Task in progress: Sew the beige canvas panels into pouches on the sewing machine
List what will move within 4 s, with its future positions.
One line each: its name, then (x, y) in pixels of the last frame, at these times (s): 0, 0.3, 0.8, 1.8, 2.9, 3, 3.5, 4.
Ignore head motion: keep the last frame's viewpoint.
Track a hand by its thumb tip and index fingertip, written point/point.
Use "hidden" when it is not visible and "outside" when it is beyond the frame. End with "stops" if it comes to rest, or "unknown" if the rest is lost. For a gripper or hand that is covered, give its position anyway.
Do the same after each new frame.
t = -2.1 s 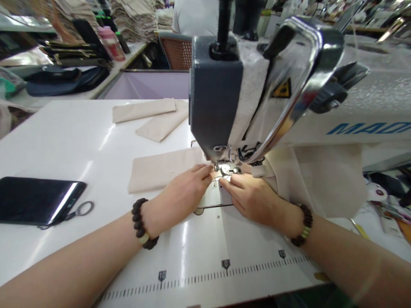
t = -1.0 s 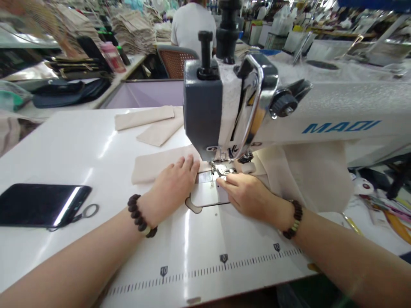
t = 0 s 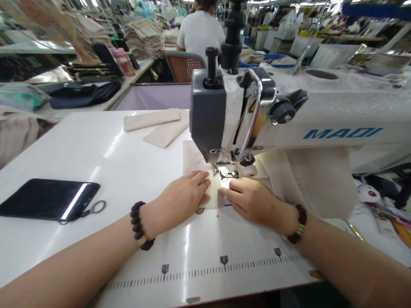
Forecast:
beige canvas panel: (198, 173) (199, 170) (200, 168) (198, 159) (173, 195) (174, 196) (174, 185) (175, 168)
left hand: (210, 194)/(211, 186) (209, 190)/(210, 181) (209, 188)/(210, 181) (210, 184)/(214, 184) (215, 213)/(214, 212) (213, 212)/(218, 215) (209, 199)/(217, 201) unknown
right hand: (229, 196)/(223, 196) (228, 193)/(221, 193) (228, 192)/(221, 192) (229, 189)/(218, 182) (229, 199)/(226, 203) (229, 204)/(227, 210) (228, 198)/(224, 201) (230, 189)/(221, 186)

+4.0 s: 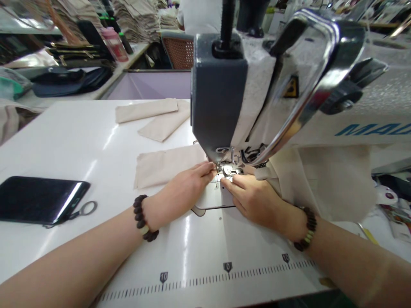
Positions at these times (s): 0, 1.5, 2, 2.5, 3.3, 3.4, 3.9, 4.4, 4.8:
beige canvas panel: (173, 165) (155, 138) stops
beige canvas panel: (326, 182) (326, 182) (334, 202) (256, 279) (190, 223) stops

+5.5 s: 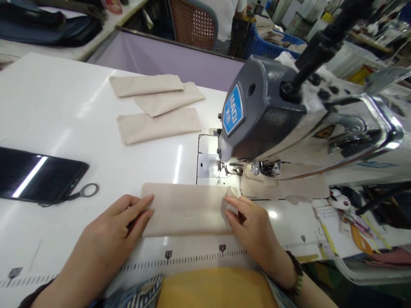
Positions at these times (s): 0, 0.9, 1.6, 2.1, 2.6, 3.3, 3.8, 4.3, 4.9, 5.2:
beige canvas panel: (188, 209) (194, 208) (183, 208) (203, 173) (206, 163) (209, 163) (209, 159) (208, 147) (207, 142) (190, 139)
left hand: (150, 211)/(154, 199) (189, 214)/(189, 193) (166, 218)/(155, 189) (208, 181)/(208, 176) (216, 183)/(218, 169) (216, 181)/(220, 170) (217, 195)/(215, 198) (218, 177)/(217, 181) (219, 173)/(218, 174) (217, 179)/(215, 175)
right hand: (230, 209)/(222, 201) (210, 214)/(203, 206) (198, 222)/(194, 200) (227, 202)/(217, 196) (229, 192)/(222, 188) (229, 190)/(221, 186) (229, 198)/(223, 193) (226, 187)/(221, 176) (226, 187)/(221, 179) (265, 165)/(253, 179)

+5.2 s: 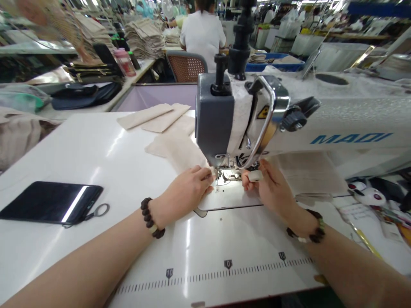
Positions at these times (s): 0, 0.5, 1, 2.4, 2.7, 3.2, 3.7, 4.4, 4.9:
beige canvas panel: (184, 152) (173, 170) (174, 170) (176, 196) (176, 183) (176, 169) (175, 168) (198, 201) (203, 176)
left hand: (215, 187)/(214, 184) (216, 191)/(214, 189) (215, 192)/(213, 191) (215, 208)/(220, 212) (210, 198)/(220, 195) (209, 182)/(219, 179) (207, 181)/(214, 175) (175, 186)/(181, 167) (215, 193)/(216, 190)
right hand: (253, 163)/(248, 180) (262, 155)/(249, 170) (253, 153)/(250, 169) (226, 208)/(226, 204) (224, 198)/(222, 191) (225, 196)/(221, 188) (225, 197)/(221, 188) (226, 198)/(221, 190) (225, 203)/(225, 202)

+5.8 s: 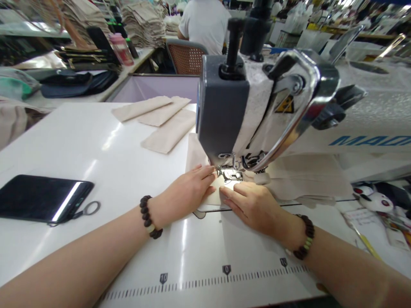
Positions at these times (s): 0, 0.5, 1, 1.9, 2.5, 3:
beige canvas panel: (202, 169) (203, 167) (201, 156) (189, 147) (175, 197) (175, 178)
left hand: (214, 187)/(218, 182) (212, 200)/(215, 201) (217, 184)/(216, 188) (214, 185)/(213, 181) (216, 215)/(217, 219) (211, 193)/(218, 194)
right hand: (225, 199)/(224, 195) (225, 203)/(224, 199) (225, 195)/(222, 186) (225, 196)/(222, 186) (227, 213)/(229, 212) (224, 197)/(221, 188)

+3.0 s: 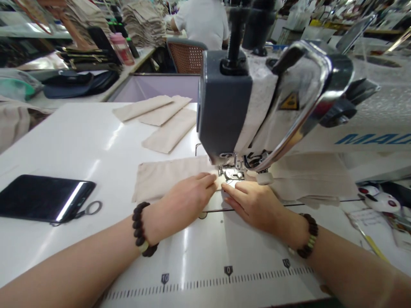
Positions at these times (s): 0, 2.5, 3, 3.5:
beige canvas panel: (176, 178) (160, 123) stops
beige canvas panel: (310, 176) (309, 175) (307, 171) (329, 218)
right hand: (226, 197)/(223, 188) (289, 170)/(280, 176) (295, 163)/(292, 174) (332, 285)/(322, 284)

